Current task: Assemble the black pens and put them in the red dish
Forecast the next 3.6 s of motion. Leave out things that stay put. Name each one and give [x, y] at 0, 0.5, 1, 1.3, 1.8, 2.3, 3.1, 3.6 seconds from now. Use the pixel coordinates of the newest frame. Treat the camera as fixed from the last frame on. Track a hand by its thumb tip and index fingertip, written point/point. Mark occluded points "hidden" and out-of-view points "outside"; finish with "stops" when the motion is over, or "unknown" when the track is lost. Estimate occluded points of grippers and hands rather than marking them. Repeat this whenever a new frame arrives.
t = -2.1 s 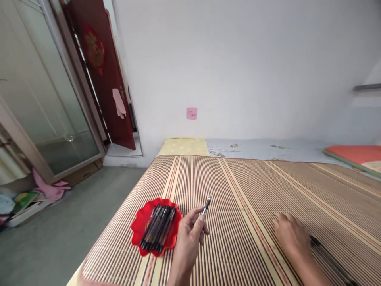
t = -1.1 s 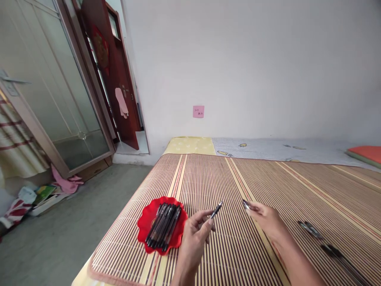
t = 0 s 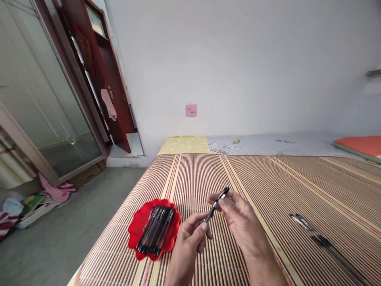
black pen: [210, 216] [205, 215] [206, 218] [182, 214] [162, 222] [167, 220] hidden hidden
black pen cap: [223, 194] [209, 199] [210, 200] [186, 203] hidden hidden hidden hidden
black pen barrel: [335, 257] [335, 257] [335, 257] [335, 257] [335, 257] [335, 257] [300, 250] [285, 247]
left hand: [208, 222]/[210, 215] [205, 220]/[203, 212] [209, 218]/[208, 220] [181, 218]/[181, 222] [160, 227]/[159, 225] [173, 210]/[169, 211] [201, 222]/[202, 230] [213, 225]/[213, 235]
right hand: [220, 196]/[217, 194] [205, 207]/[201, 205] [204, 210]/[201, 206] [204, 212]/[203, 207] [203, 213]/[201, 211] [297, 230]/[290, 222] unknown

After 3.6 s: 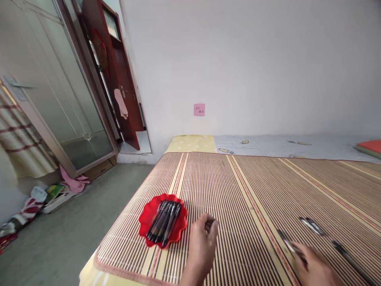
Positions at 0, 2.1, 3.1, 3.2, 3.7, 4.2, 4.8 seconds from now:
black pen barrel: [292, 247] [216, 214] [226, 217] [226, 217] [229, 223] [234, 219] [233, 218]
pen ink refill: hidden hidden [252, 197] [252, 196] [260, 198] [267, 194] [235, 197]
left hand: [218, 220]/[218, 229] [220, 216]/[226, 220] [226, 222]/[235, 229] [226, 222]/[235, 228] [229, 226]/[237, 230] [231, 225]/[235, 223] [229, 223]/[234, 225]

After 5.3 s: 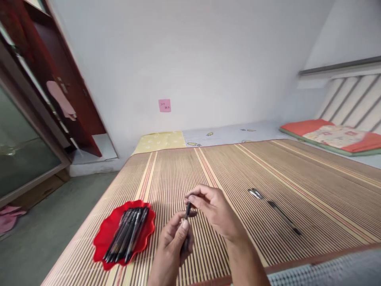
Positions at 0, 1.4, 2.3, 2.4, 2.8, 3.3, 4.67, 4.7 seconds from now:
black pen barrel: [186, 218] [187, 219] [186, 218] [186, 217] [181, 215] [177, 211] stops
black pen cap: [257, 193] [257, 193] hidden hidden hidden [262, 188] [196, 187] [194, 189]
left hand: [189, 219]/[191, 215] [189, 219]/[190, 217] [184, 213]/[184, 214] [184, 213]/[184, 212] [183, 213]/[186, 211] [179, 213]/[181, 210] [184, 215]/[186, 212] [184, 215]/[186, 212]
right hand: [186, 196]/[183, 199] [190, 196]/[185, 197] [248, 189]/[246, 188] [246, 191]/[249, 191] [255, 193]/[252, 192] [264, 189]/[258, 186] [197, 188]/[197, 178] [196, 189]/[196, 179]

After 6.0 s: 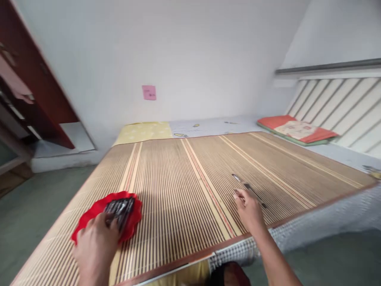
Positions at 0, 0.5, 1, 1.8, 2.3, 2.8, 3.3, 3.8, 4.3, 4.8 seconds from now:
black pen barrel: [130, 207] [125, 211] [119, 225] stops
black pen barrel: [255, 195] [257, 193] [213, 196] [195, 197] [195, 197] [195, 197] [195, 197] [195, 197] [194, 196] [166, 191]
pen ink refill: hidden hidden hidden [196, 196] hidden hidden hidden hidden [195, 194] [177, 191]
black pen cap: [238, 178] [238, 178] [238, 178] [224, 179] [146, 198] [152, 198] [156, 206] [168, 202] [170, 205] hidden
right hand: [236, 194]/[233, 190] [258, 198]/[256, 197] [211, 201]/[208, 200] [222, 181]/[220, 181] [182, 187]/[178, 186] [195, 195]/[197, 196] [200, 193]/[200, 193] [198, 195]/[198, 196] [192, 196]/[194, 196] [169, 195]/[171, 199]

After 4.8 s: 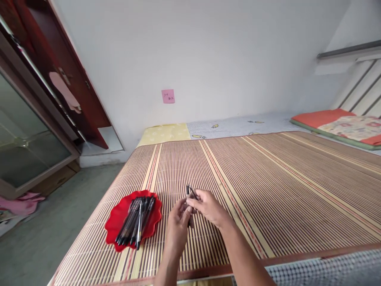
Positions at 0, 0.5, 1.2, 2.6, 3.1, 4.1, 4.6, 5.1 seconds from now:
black pen barrel: [189, 205] [184, 205] hidden hidden hidden [174, 206] [148, 207] [162, 209]
pen ink refill: [195, 195] [209, 184] [217, 180] [201, 201] [199, 201] [184, 194] hidden hidden
black pen cap: hidden hidden hidden hidden hidden [188, 207] [187, 206] [195, 182]
left hand: [194, 205]/[192, 198] [188, 205]/[190, 200] [195, 209]/[198, 202] [197, 211]/[201, 203] [197, 209]/[200, 205] [179, 207]/[180, 202] [170, 203]/[172, 200] [183, 206]/[185, 204]
right hand: [187, 198]/[189, 202] [204, 184]/[199, 182] [218, 176]/[214, 172] [199, 192]/[199, 194] [198, 190]/[200, 196] [188, 189]/[185, 190] [190, 207]/[187, 208] [194, 185]/[194, 177]

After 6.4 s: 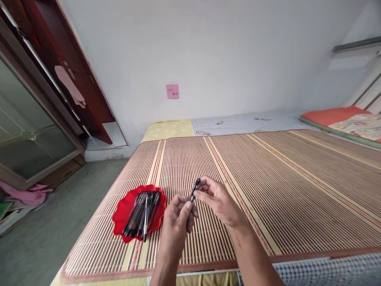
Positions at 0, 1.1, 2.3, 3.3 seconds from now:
black pen barrel: [146, 217] [146, 207] hidden hidden
black pen barrel: [192, 200] [197, 206] [186, 209] [199, 203]
left hand: [193, 199]/[190, 203] [150, 212]/[145, 216] unknown
right hand: [193, 193]/[194, 190] [197, 185]/[196, 185] [186, 191]/[186, 182] [198, 187]/[196, 181]

